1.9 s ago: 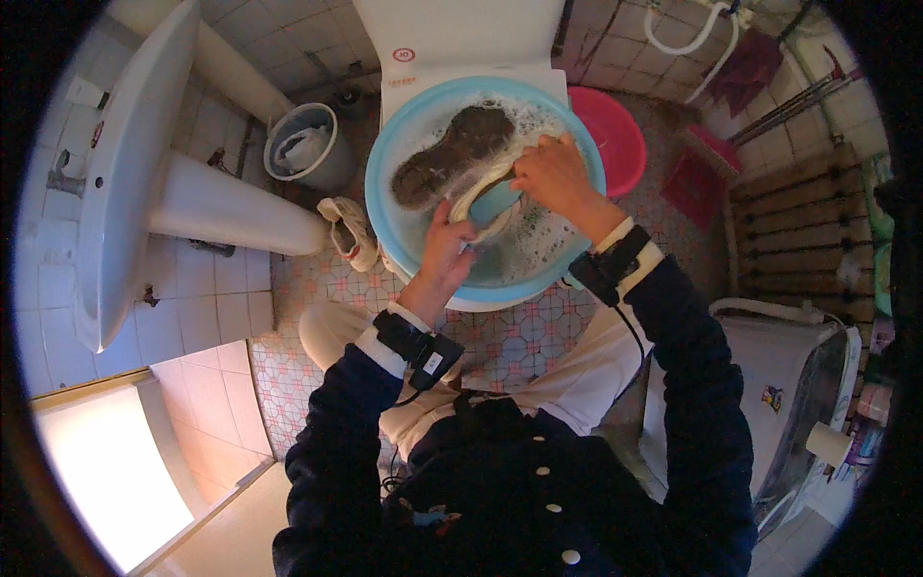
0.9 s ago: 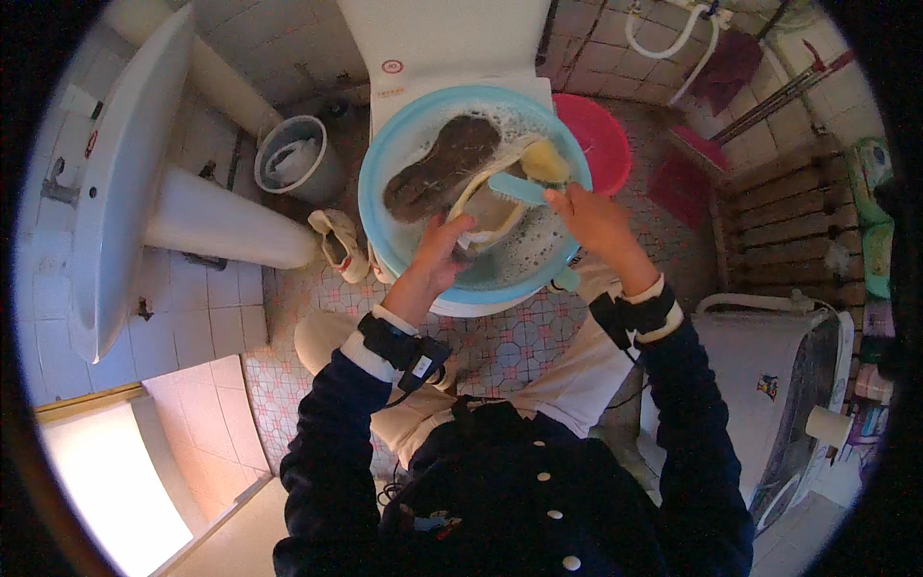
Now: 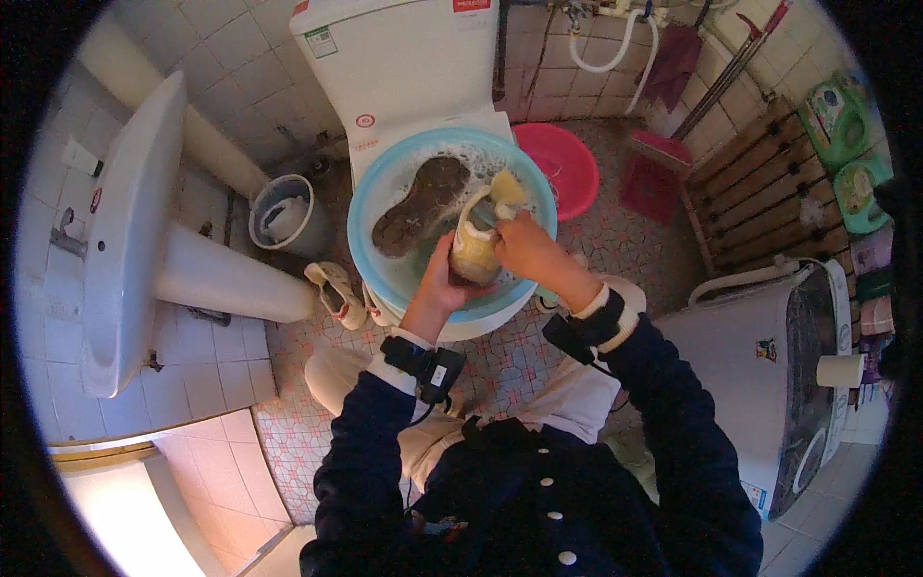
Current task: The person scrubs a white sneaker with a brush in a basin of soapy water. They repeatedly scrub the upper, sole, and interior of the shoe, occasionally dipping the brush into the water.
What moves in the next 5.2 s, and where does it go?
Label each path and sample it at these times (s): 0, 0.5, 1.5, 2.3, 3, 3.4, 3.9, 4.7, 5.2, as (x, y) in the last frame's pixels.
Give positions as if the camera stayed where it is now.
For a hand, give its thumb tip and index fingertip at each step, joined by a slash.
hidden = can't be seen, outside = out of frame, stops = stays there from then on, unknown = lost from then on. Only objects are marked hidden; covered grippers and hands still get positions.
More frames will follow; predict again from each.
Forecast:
left hand: (451, 228)/(479, 234) (461, 237)/(475, 235) (450, 233)/(475, 228) (442, 237)/(467, 234) (443, 243)/(467, 240) stops
right hand: (507, 245)/(502, 234) (497, 235)/(493, 216) (507, 236)/(497, 215) (490, 249)/(489, 231) (492, 241)/(488, 223) (496, 235)/(490, 219) (495, 255)/(493, 236) (498, 250)/(496, 231) (497, 253)/(490, 236)

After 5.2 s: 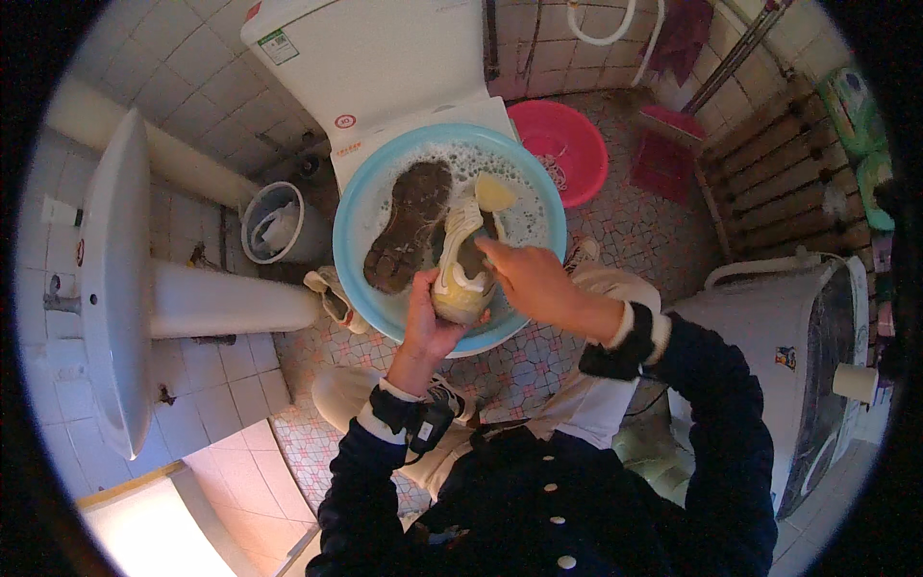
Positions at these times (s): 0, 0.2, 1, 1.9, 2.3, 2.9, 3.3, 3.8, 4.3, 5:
white and yellow sneaker: (467, 257) (467, 256) (468, 252) (467, 251) (467, 250) (472, 238) (472, 245) (470, 250) (461, 246) (463, 247)
light blue scrub brush: (494, 226) (493, 222) (502, 222) (491, 239) (487, 246) (515, 228) (475, 229) (482, 221) (501, 226) (472, 241)
left hand: (434, 268)/(464, 261) (430, 266)/(461, 258) (431, 262)/(463, 256) (433, 262)/(463, 256) (430, 262)/(462, 255) (448, 262)/(449, 247) (450, 268)/(448, 244) (433, 263)/(457, 256) (410, 258)/(440, 256) (415, 261)/(443, 257)
right hand: (498, 270)/(489, 251) (510, 256)/(500, 233) (519, 252)/(506, 225) (506, 280)/(495, 257) (511, 272)/(502, 253) (526, 256)/(528, 223) (516, 255)/(497, 227) (508, 248)/(492, 226) (538, 231)/(518, 219) (493, 236)/(486, 228)

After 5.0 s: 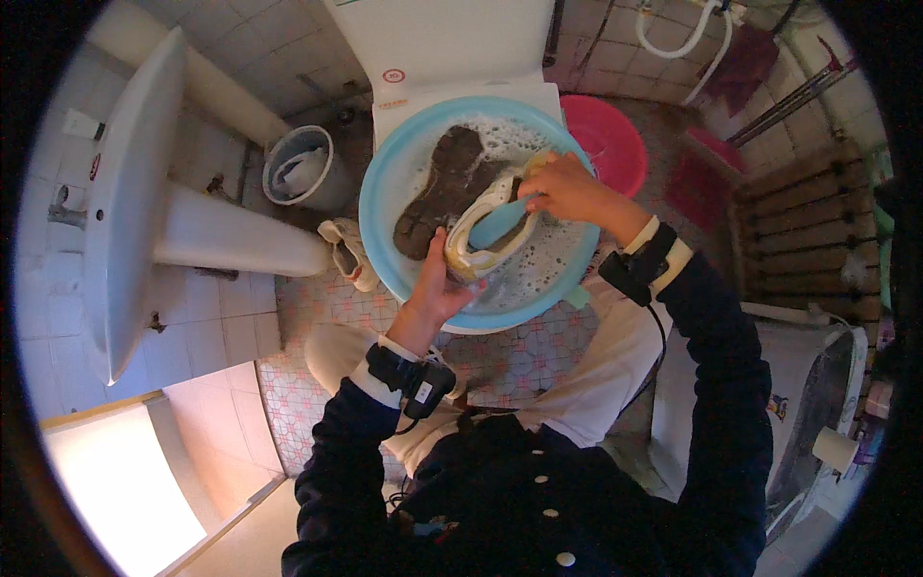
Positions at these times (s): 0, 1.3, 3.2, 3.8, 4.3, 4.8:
light blue scrub brush: (502, 221) (506, 234) (497, 218) (505, 210) (485, 239) (485, 219)
left hand: (441, 228)/(469, 231) (463, 258)/(465, 247) stops
right hand: (525, 220)/(519, 210) (531, 218)/(508, 218) (525, 209)/(507, 209) (531, 224)/(515, 226) (513, 224)/(503, 227) (512, 207)/(497, 210)

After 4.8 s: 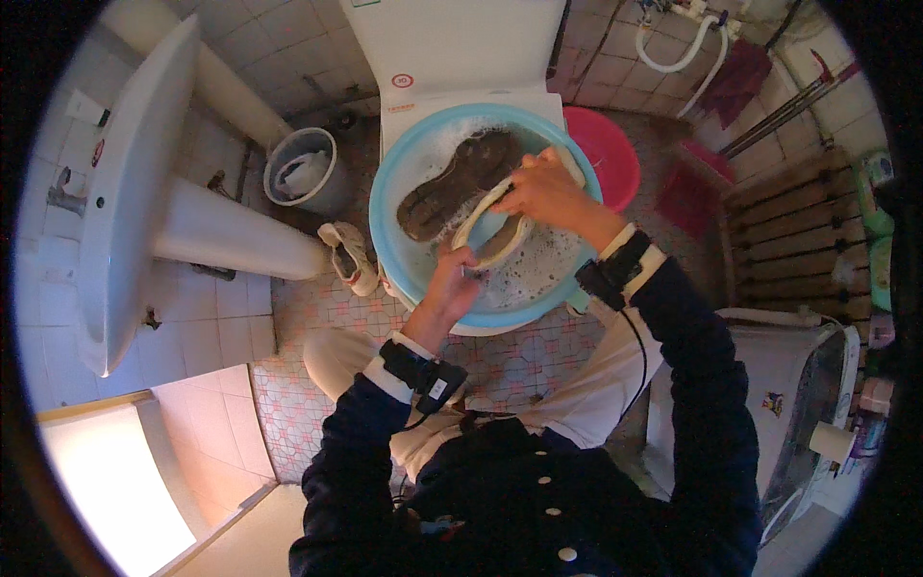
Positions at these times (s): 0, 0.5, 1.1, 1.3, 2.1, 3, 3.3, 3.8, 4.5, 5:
white and yellow sneaker: (503, 216) (507, 221) (505, 227) (507, 227) (506, 223) (523, 214) (520, 222) (529, 217) (522, 212) (513, 208)
light blue scrub brush: (493, 221) (507, 204) (494, 226) (505, 198) (510, 224) (509, 232) (543, 205) (561, 240) (555, 251) (531, 243)
left hand: (472, 256)/(470, 233) (461, 239)/(475, 235) (458, 233)/(485, 230) (455, 234)/(481, 229) (462, 231)/(476, 227) (482, 225)/(494, 222) (490, 224)/(497, 219) (508, 239)/(521, 239) (494, 238)/(512, 235) (462, 232)/(493, 219)
right hand: (519, 210)/(506, 212) (529, 198)/(515, 201) (524, 204)/(516, 203) (531, 188)/(524, 184) (547, 222)/(527, 223) (526, 263)/(518, 234) (555, 247)/(547, 208) (564, 242)/(556, 231) (557, 254)/(542, 236) (540, 263)/(532, 256)

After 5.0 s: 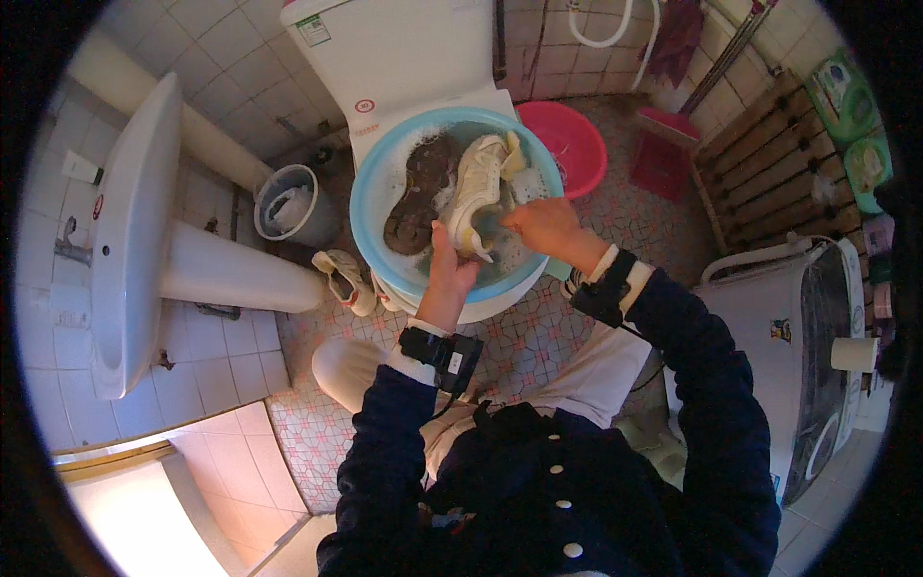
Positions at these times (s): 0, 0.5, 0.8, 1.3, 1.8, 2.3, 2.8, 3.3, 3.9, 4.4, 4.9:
light blue scrub brush: (502, 224) (495, 233) (494, 221) (497, 215) (492, 218) (488, 223) (528, 189) (477, 215) (471, 207) (468, 199) (463, 219)
left hand: (436, 224)/(464, 209) (432, 224)/(463, 210) (434, 220)/(464, 210) (433, 221)/(466, 210) (431, 222)/(461, 209) (435, 220)/(463, 209) (455, 228)/(462, 228) (471, 233)/(461, 213) (465, 238)/(454, 221) stops
right hand: (513, 240)/(506, 236) (502, 241)/(492, 236) (508, 235)/(498, 229) (514, 230)/(503, 222) (506, 233)/(497, 228) (522, 226)/(505, 218) (540, 212)/(529, 188) (497, 247)/(479, 217) (490, 241)/(469, 217) (488, 237)/(470, 214) (484, 249)/(463, 228)

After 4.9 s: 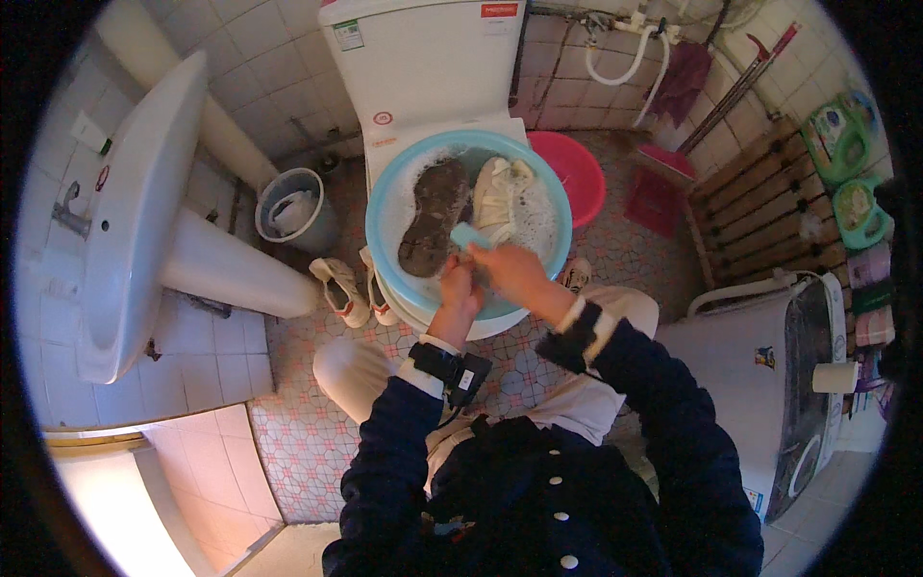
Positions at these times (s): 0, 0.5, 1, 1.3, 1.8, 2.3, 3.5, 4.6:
light blue scrub brush: (475, 239) (483, 255) (482, 247) (477, 256) (482, 254) (490, 240) (481, 243) (488, 202)
left hand: (470, 257)/(466, 242) (469, 259)/(469, 242) (474, 266)/(468, 242) (471, 262)/(466, 243) (475, 261)/(466, 242) (470, 259)/(467, 243) (452, 249)/(465, 245) (470, 252)/(474, 245)
right hand: (493, 270)/(474, 248) (498, 272)/(481, 254) (498, 268)/(476, 247) (497, 272)/(475, 252) (502, 273)/(479, 254) (505, 262)/(485, 243) (508, 270)/(484, 245) (503, 224)/(491, 202)

